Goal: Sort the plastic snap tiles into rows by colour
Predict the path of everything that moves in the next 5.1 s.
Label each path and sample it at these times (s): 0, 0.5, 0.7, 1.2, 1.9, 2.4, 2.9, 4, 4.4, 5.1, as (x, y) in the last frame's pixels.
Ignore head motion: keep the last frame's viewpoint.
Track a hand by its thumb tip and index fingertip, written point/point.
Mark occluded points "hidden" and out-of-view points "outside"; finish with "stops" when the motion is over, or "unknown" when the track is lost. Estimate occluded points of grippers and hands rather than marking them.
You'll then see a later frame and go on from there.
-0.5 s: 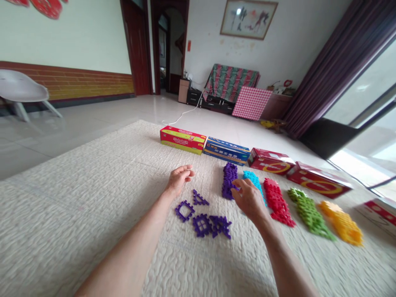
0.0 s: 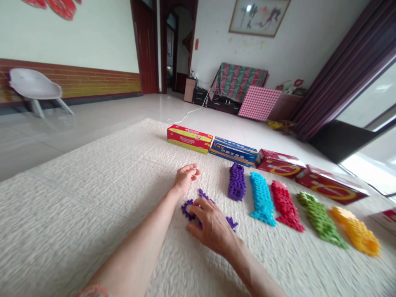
purple open square snap tile: (190, 210) (205, 198) (221, 192) (236, 195) stops
purple square window snap tile: (208, 225) (208, 225) (208, 225) (208, 225) (208, 225) (208, 225) (208, 225) (234, 215) (245, 219) (244, 215)
purple triangle snap tile: (226, 223) (226, 223) (226, 223) (226, 223) (226, 223) (227, 218) (214, 203) stops
purple triangle snap tile: (231, 224) (231, 224) (231, 224) (231, 224) (231, 224) (229, 227) (216, 209) (216, 205) stops
left hand: (197, 171)/(198, 167) (198, 171)/(198, 167) (198, 171)/(198, 168) (198, 172)/(198, 168) (199, 174)/(201, 169) (203, 193)/(210, 190) (209, 196)/(213, 191) stops
right hand: (192, 223)/(190, 217) (212, 202)/(208, 203) (229, 195)/(226, 194) (244, 196)/(240, 194) (232, 225)/(225, 210) (228, 224)/(225, 214) (219, 209)/(220, 199) (242, 213)/(236, 209) (246, 221)/(244, 200) (247, 210)/(242, 205)

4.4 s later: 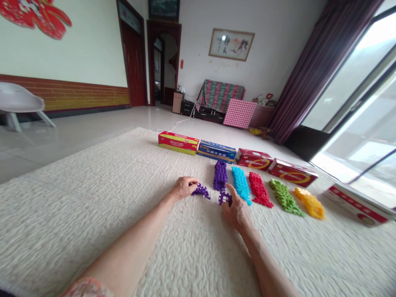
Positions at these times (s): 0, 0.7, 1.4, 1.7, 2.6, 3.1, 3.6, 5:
purple square window snap tile: (225, 198) (224, 194) (218, 184) (218, 184) (218, 184) (218, 184) hidden hidden
purple triangle snap tile: (197, 191) (197, 191) (197, 191) (197, 191) (197, 191) (192, 192) (204, 186) (206, 187)
purple triangle snap tile: (202, 190) (202, 190) (202, 190) (202, 190) (197, 176) (191, 173) (193, 182) (197, 185)
purple triangle snap tile: (204, 193) (204, 193) (204, 193) (204, 193) (196, 179) (190, 175) (192, 184) hidden
left hand: (195, 186)/(200, 185) (196, 186)/(200, 185) (196, 183)/(199, 181) (195, 182)/(198, 179) (193, 175)/(195, 174) (189, 170)/(188, 169) (194, 175)/(194, 178) (203, 187)/(204, 188)
right hand: (227, 202)/(225, 186) (228, 192)/(224, 190) (222, 183)/(220, 178) (206, 195)/(203, 187) (205, 187)/(203, 184) (197, 196)/(193, 194) (205, 191)/(206, 191) (207, 188)/(204, 186)

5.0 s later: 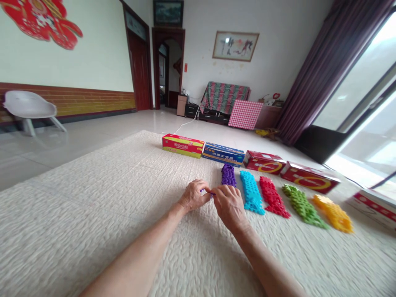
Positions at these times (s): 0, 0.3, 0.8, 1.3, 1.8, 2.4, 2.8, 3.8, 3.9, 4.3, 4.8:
purple triangle snap tile: (213, 193) (223, 190) (225, 194) (228, 195) (228, 195) (228, 195) hidden hidden hidden hidden hidden
purple triangle snap tile: (203, 191) (199, 185) (199, 189) (198, 189) (200, 191) (213, 193) (226, 195) stops
purple triangle snap tile: hidden (198, 187) (198, 191) (198, 191) (198, 193) (209, 195) (203, 191) (203, 193) (202, 193) (228, 200) (227, 198)
left hand: (210, 193)/(211, 194) (204, 186)/(206, 185) (194, 179)/(198, 177) (194, 182)/(197, 179) (201, 198)/(202, 189) (215, 201)/(212, 191) (209, 194)/(210, 186) (200, 196)/(198, 195) (201, 195)/(201, 193) (222, 202)/(231, 197) (227, 204)/(232, 189)
right hand: (214, 194)/(211, 193) (227, 189)/(225, 186) (230, 194)/(228, 191) (230, 196)/(226, 189) (219, 204)/(212, 199) (218, 198)/(215, 195) (231, 196)/(228, 191) (237, 197)/(233, 189) (239, 197)/(234, 188) (245, 195)/(240, 188) (242, 196)/(238, 189)

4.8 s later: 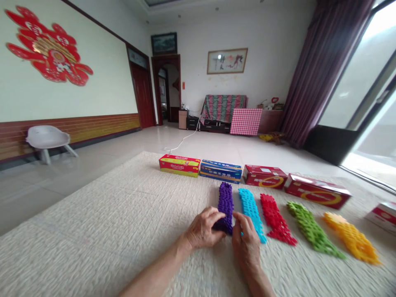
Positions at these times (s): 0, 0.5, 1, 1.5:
left hand: (222, 233)/(226, 216) (199, 212)/(204, 210) (199, 215)/(205, 215) (199, 216)/(205, 216)
right hand: (238, 223)/(233, 214) (235, 223)/(231, 216) (233, 227)/(228, 221) (234, 230)/(230, 224)

